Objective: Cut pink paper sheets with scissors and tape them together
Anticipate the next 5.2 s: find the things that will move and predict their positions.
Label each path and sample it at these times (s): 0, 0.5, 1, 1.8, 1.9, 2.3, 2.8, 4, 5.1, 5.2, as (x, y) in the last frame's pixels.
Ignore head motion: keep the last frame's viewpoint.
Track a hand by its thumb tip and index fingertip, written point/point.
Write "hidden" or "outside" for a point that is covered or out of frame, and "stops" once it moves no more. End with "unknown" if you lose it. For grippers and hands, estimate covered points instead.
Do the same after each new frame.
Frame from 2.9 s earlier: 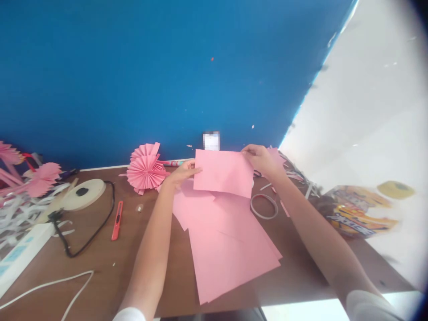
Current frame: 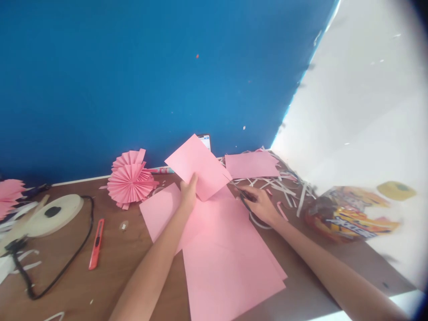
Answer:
pink paper sheet: (199, 167) (202, 168) (202, 167) (201, 167) (202, 167) (203, 167) (204, 168) (210, 171) (215, 179) (217, 182)
left hand: (196, 175)/(191, 171) (200, 175)/(195, 171) (199, 174)/(195, 171) (202, 176)/(197, 171) (205, 178)/(199, 171) (206, 178)/(199, 172) (208, 180)/(200, 172) (213, 183)/(205, 172) (214, 184)/(210, 180) (213, 184)/(210, 179)
right hand: (242, 199)/(235, 191) (242, 199)/(235, 191) (241, 198)/(234, 187) (241, 196)/(236, 186) (242, 196)/(237, 186) (243, 196)/(238, 187) (242, 197)/(237, 188) (240, 197)/(236, 190) (243, 194)/(235, 181) (242, 194)/(235, 182)

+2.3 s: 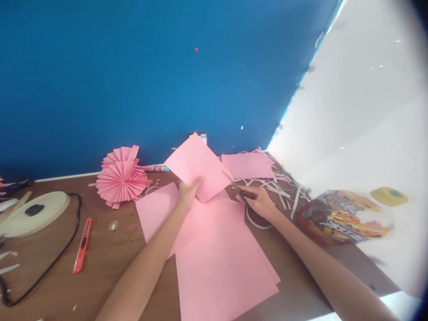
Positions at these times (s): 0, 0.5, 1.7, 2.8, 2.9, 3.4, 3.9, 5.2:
pink paper sheet: (199, 167) (200, 167) (205, 170) (211, 179) (213, 182) (211, 173) stops
black-handled scissors: (239, 192) (239, 191) (240, 192) (230, 191) (234, 193) (239, 191) stops
left hand: (202, 178)/(195, 171) (203, 180)/(196, 171) (209, 183)/(201, 171) (210, 185)/(206, 180) (208, 184)/(205, 179) (200, 177)/(202, 173) (206, 181)/(203, 172) (205, 180)/(202, 172)

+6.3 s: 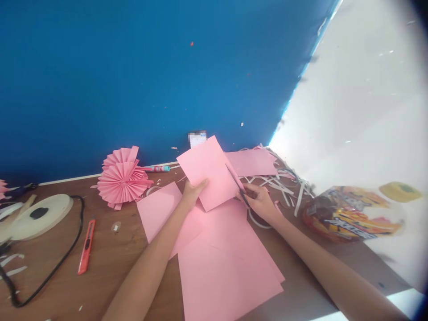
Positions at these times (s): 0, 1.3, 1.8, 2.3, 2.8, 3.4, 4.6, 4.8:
black-handled scissors: (239, 188) (228, 174) stops
right hand: (238, 196)/(234, 189) (222, 172)/(222, 174) (223, 174)/(225, 176) (223, 176)/(224, 178) stops

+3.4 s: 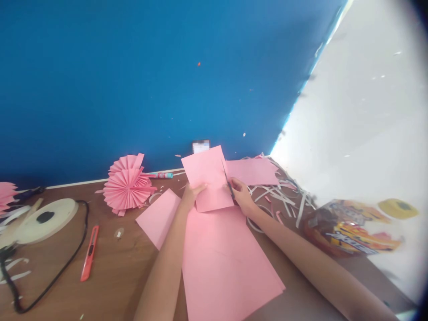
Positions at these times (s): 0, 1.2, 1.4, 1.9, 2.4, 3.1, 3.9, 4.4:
pink paper sheet: (208, 178) (207, 179) (207, 179) (207, 179) (208, 180) (209, 181) (213, 186) (212, 185)

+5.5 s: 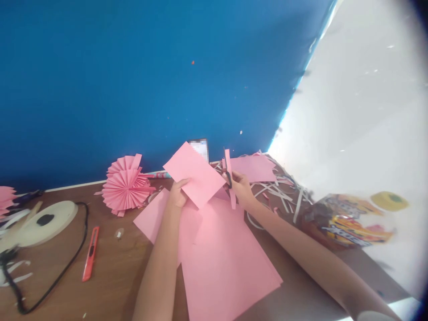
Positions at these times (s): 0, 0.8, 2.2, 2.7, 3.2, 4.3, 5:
pink paper sheet: (195, 174) (182, 184) (157, 237) stops
black-handled scissors: (227, 176) (226, 176) (232, 169) (243, 166) (241, 171) (217, 189) (218, 189)
narrow pink paper strip: (230, 177) (229, 186) (235, 176) (228, 182) (207, 169) (199, 172) (198, 172)
left hand: (190, 179)/(188, 171) (182, 190)/(183, 181) (234, 192)/(232, 189) (224, 185)/(224, 187) (209, 175)/(209, 174) (204, 176)/(203, 177) (206, 177)/(204, 176)
right hand: (224, 176)/(222, 173) (223, 180)/(222, 177) (229, 175)/(227, 167) (238, 167)/(238, 163) (238, 172)/(237, 167) (222, 196)/(215, 189) (221, 195)/(216, 192)

